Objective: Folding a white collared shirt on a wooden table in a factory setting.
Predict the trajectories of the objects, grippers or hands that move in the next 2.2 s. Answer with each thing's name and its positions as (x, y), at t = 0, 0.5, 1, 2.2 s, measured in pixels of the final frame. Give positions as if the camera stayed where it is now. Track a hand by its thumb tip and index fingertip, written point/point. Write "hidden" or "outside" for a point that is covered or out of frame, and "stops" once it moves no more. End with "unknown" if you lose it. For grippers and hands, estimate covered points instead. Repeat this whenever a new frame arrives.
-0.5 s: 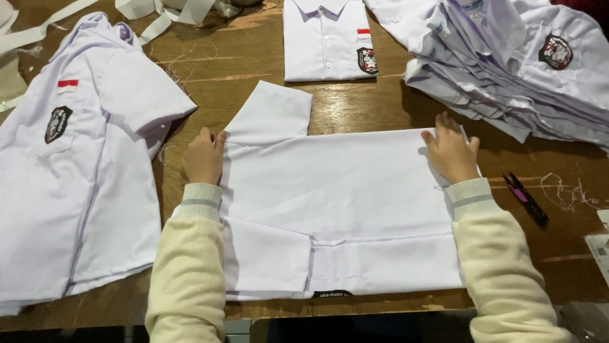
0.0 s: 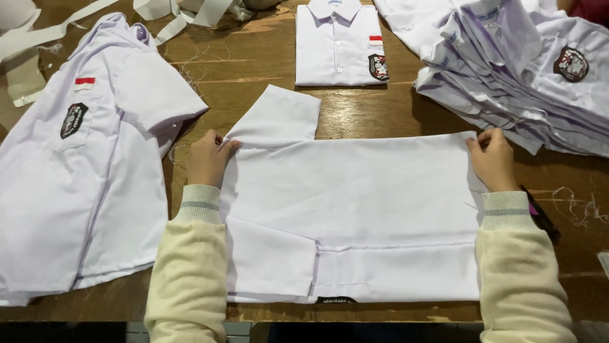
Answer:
left hand: (238, 141)/(222, 147) (238, 139)/(221, 139) (235, 138)/(223, 147) (220, 163)/(216, 166)
right hand: (471, 139)/(479, 142) (466, 148)/(477, 144) (471, 142)/(477, 148) (486, 163)/(481, 158)

